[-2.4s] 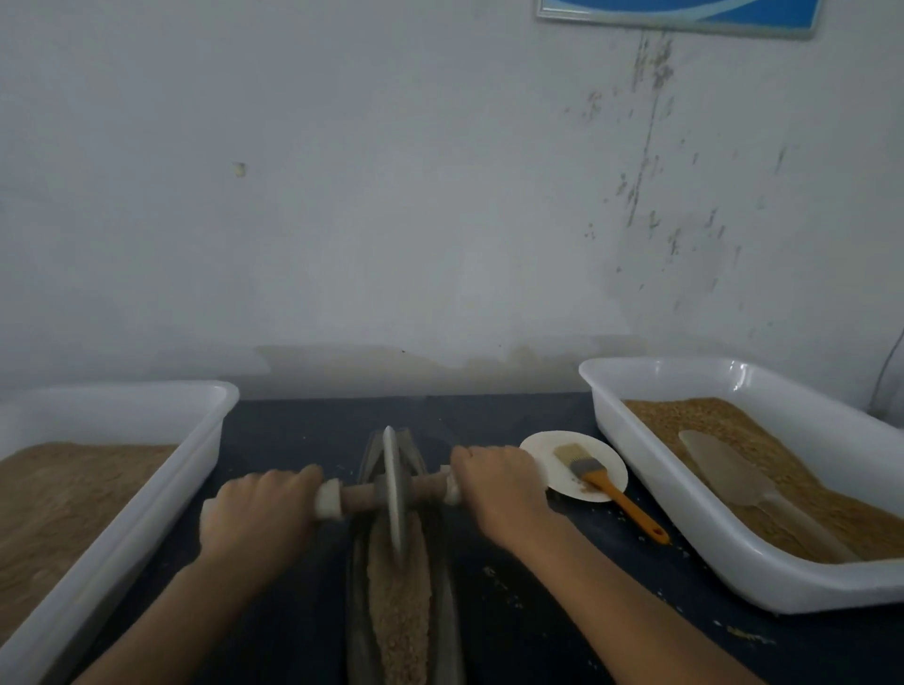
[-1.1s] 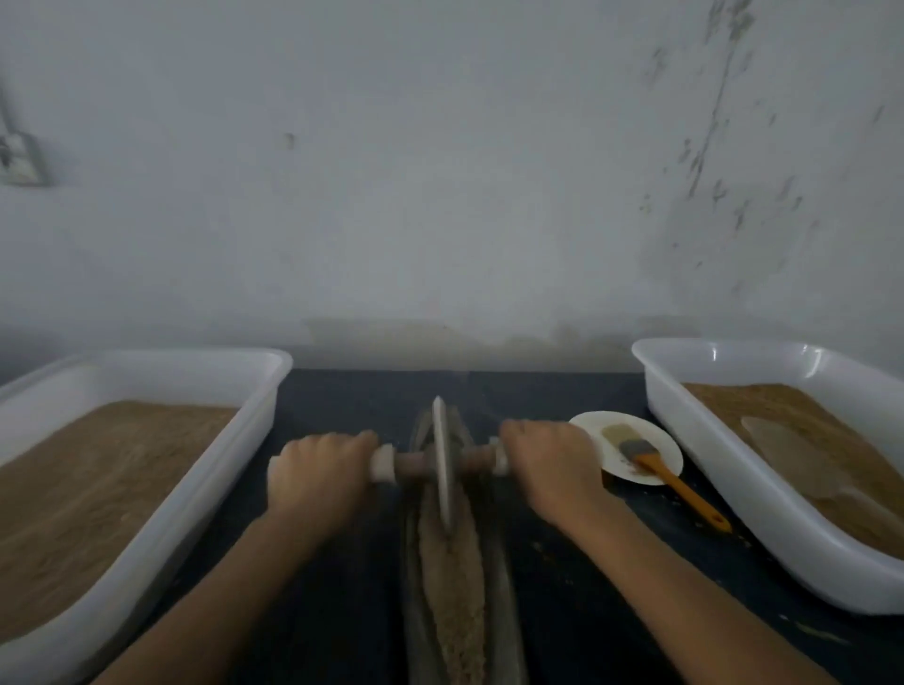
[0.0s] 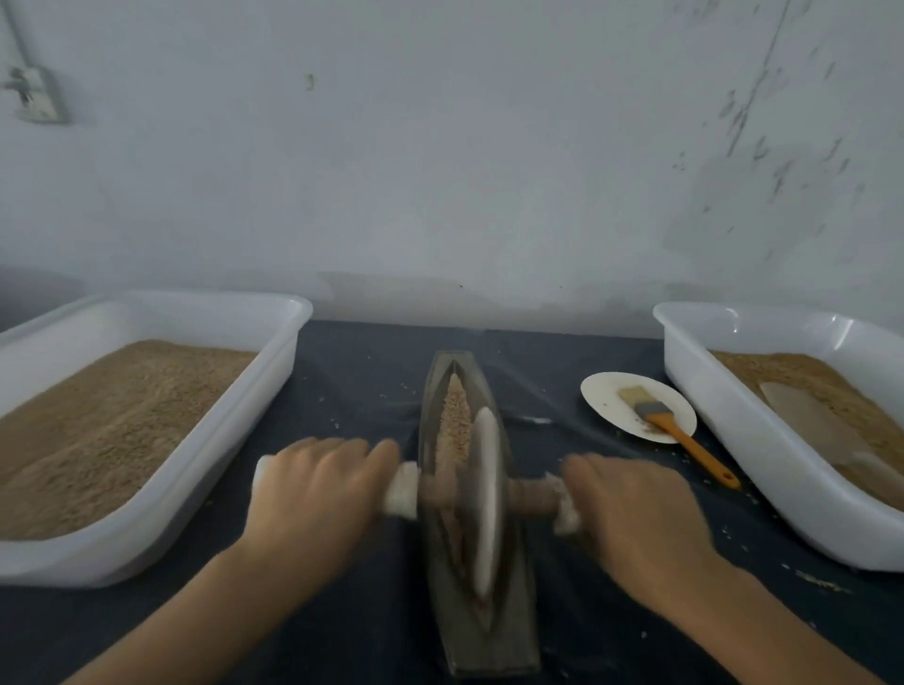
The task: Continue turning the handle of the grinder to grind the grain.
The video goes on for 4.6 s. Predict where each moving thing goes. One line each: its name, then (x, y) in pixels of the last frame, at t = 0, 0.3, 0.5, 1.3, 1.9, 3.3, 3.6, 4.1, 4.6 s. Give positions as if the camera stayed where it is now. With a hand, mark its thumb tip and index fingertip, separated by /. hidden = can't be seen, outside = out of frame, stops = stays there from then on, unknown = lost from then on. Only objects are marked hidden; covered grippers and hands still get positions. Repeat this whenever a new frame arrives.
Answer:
metal grinding wheel with white-wrapped handles: (484, 497) (478, 447) (467, 392) (454, 400) (469, 403) (473, 445) (459, 436) (463, 424) (480, 523)
left hand: (364, 518)/(371, 491) (383, 448)/(383, 432) (391, 388)/(388, 381) (394, 401)/(382, 396) (392, 396)/(391, 388) (394, 438)/(391, 425) (393, 439)/(382, 431) (399, 428)/(392, 415) (362, 563)/(378, 509)
right hand: (568, 537)/(579, 506) (537, 464)/(556, 452) (519, 407)/(532, 394) (528, 406)/(530, 389) (516, 409)/(532, 397) (537, 450)/(544, 440) (538, 434)/(534, 420) (530, 426)/(534, 414) (600, 589)/(591, 543)

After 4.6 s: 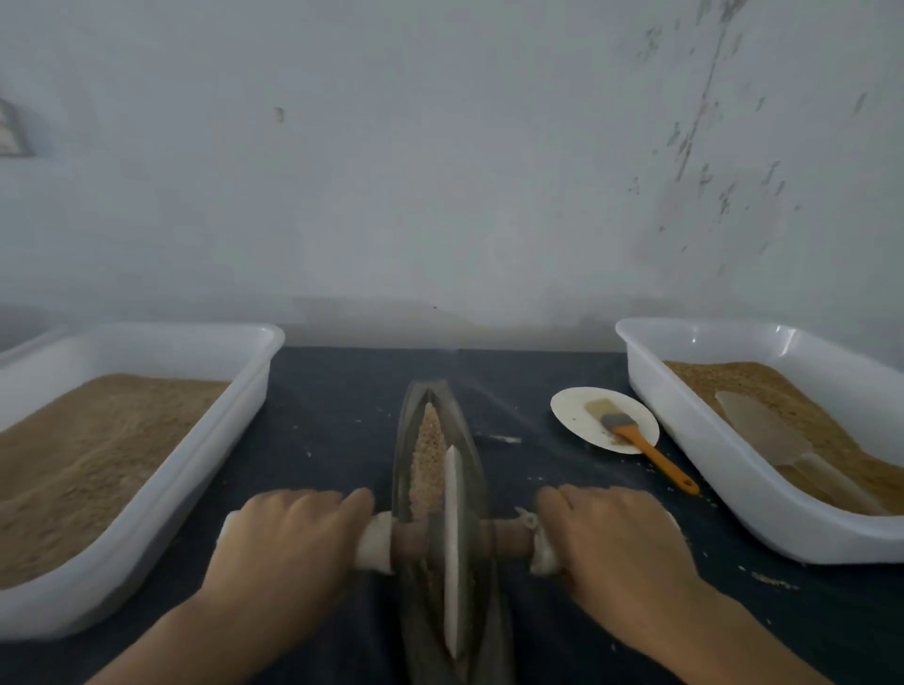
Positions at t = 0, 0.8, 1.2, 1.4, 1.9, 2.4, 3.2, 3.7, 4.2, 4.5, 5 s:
metal grinding wheel with white-wrapped handles: (453, 542) (460, 525) (441, 429) (454, 520) (440, 421) (429, 471) (438, 443) (473, 550) (452, 449) (469, 549) (444, 480)
left hand: (337, 591)/(351, 535) (351, 562)/(358, 522) (373, 421)/(369, 413) (347, 586)/(361, 529) (379, 416)/(372, 408) (348, 523)/(351, 484) (367, 449)/(357, 443) (320, 617)/(341, 543) (369, 451)/(366, 436) (320, 628)/(339, 569) (363, 499)/(355, 479)
right hand: (572, 600)/(560, 555) (539, 557)/(549, 533) (493, 433)/(508, 424) (532, 534)/(539, 516) (492, 434)/(505, 420) (522, 467)/(514, 447) (504, 447)/(508, 432) (544, 576)/(563, 546) (500, 465)/(516, 450) (542, 563)/(554, 537) (523, 490)/(525, 470)

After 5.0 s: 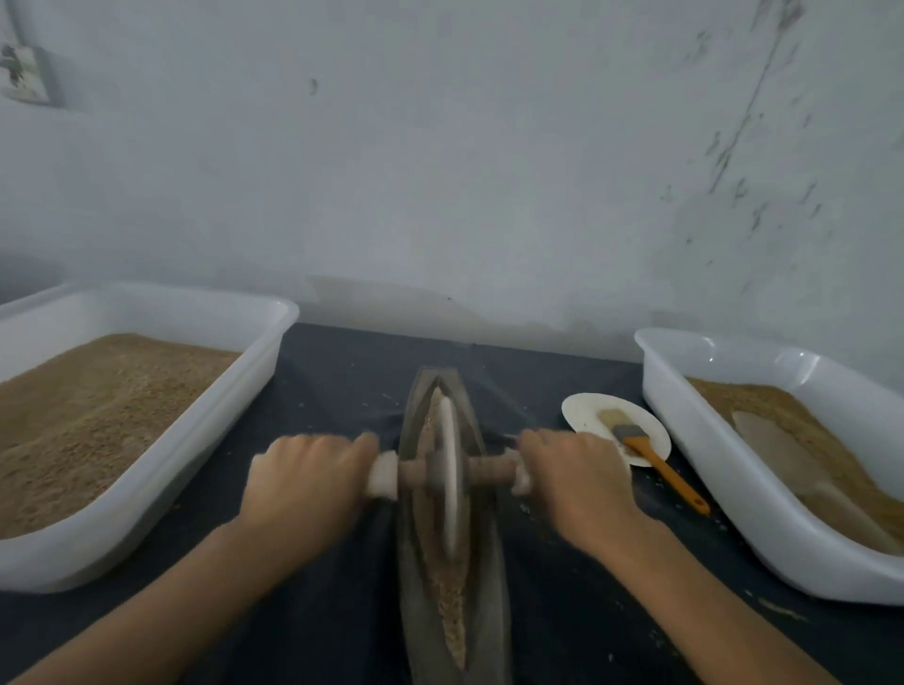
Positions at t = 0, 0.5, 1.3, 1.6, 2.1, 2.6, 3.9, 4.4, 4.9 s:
metal grinding wheel with white-wrapped handles: (451, 473) (432, 413) (450, 410) (443, 521) (442, 422) (448, 483) (482, 541) (440, 472) (442, 403)
left hand: (367, 484)/(361, 463) (379, 425)/(364, 414) (385, 393)/(383, 386) (361, 562)/(371, 512) (373, 437)/(372, 414) (380, 492)/(381, 457) (325, 536)/(344, 511) (356, 498)/(341, 482) (368, 407)/(360, 399)
right hand: (530, 492)/(535, 471) (503, 416)/(505, 399) (500, 427)/(517, 418) (537, 554)/(539, 519) (505, 426)/(514, 418) (516, 491)/(531, 485) (543, 576)/(569, 565) (522, 487)/(527, 469) (494, 412)/(507, 401)

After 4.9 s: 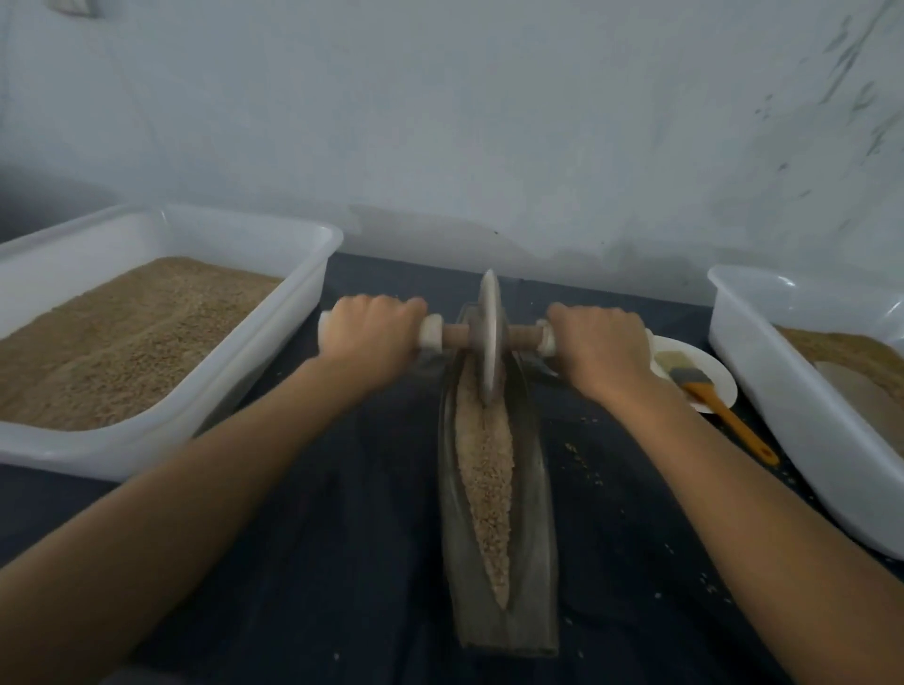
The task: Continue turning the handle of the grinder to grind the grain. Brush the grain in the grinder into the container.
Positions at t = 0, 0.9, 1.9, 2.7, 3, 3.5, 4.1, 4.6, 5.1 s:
metal grinding wheel with white-wrapped handles: (489, 336) (493, 362) (516, 423) (630, 374) (629, 383) (608, 412) stops
boat-shaped metal grinder trough: (492, 469) (492, 469) (492, 469) (496, 456) (494, 459) (491, 458) (501, 462) (409, 440) (191, 316)
orange-handled brush: (710, 398) (710, 398) (710, 398) (710, 398) (710, 398) (713, 401) (740, 340) (671, 382) (592, 247)
left hand: (413, 336)/(406, 327) (409, 359)/(405, 343) (405, 409)/(428, 371) (469, 400)/(468, 395) (474, 425)/(475, 398) (470, 432)/(480, 384) (476, 443)/(475, 368) (372, 423)/(375, 323) (139, 295)/(182, 247)
right hand: (544, 347)/(559, 336) (543, 377)/(564, 361) (570, 450)/(599, 452) (635, 450)/(655, 445) (638, 453)/(664, 463) (713, 384)/(720, 403) (745, 399)/(734, 399) (651, 476)/(675, 436) (533, 321)/(508, 339)

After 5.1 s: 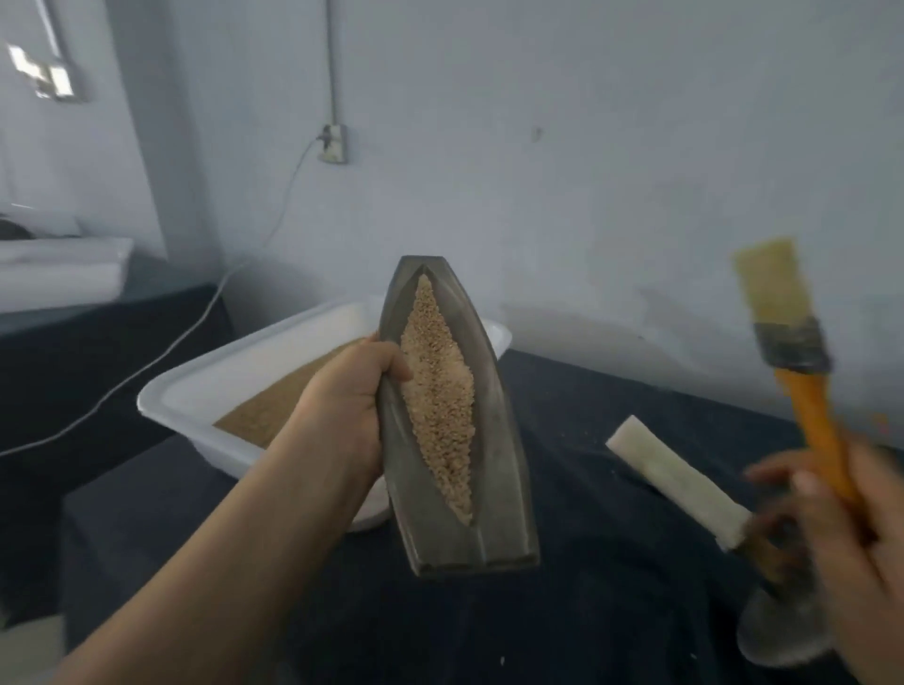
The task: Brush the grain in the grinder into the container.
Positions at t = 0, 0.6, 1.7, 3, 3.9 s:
boat-shaped metal grinder trough: (448, 410) (319, 319) (357, 308) (422, 251) (455, 247)
orange-handled brush: (805, 388) (391, 205) (392, 295) (401, 403) (449, 395)
left hand: (409, 386)/(433, 350) (295, 260)/(301, 247) (346, 295)/(339, 246) (362, 277)/(385, 215) (387, 270)/(417, 199)
right hand: (758, 463)/(723, 475) (424, 209)/(413, 207) (423, 290)/(394, 286) (430, 398)/(383, 402) (486, 404)/(449, 385)

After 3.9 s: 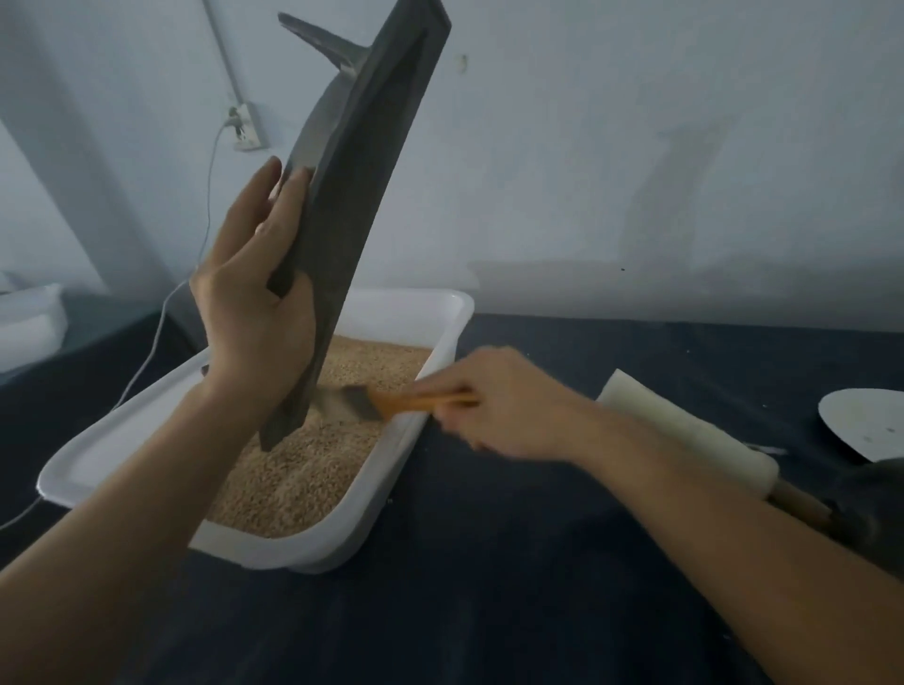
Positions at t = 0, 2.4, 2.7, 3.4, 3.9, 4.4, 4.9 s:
metal grinding wheel with white-wrapped handles: (869, 525) (869, 525) (871, 553) (886, 436) (748, 471) (745, 495) (764, 497)
boat-shaped metal grinder trough: (343, 219) hidden (579, 580) (757, 545) (750, 552) stops
orange-handled brush: (388, 403) outside outside stops
right hand: (441, 399)/(393, 387) outside outside outside (844, 504)/(882, 522) (853, 523)/(870, 517) (872, 553)/(861, 432)

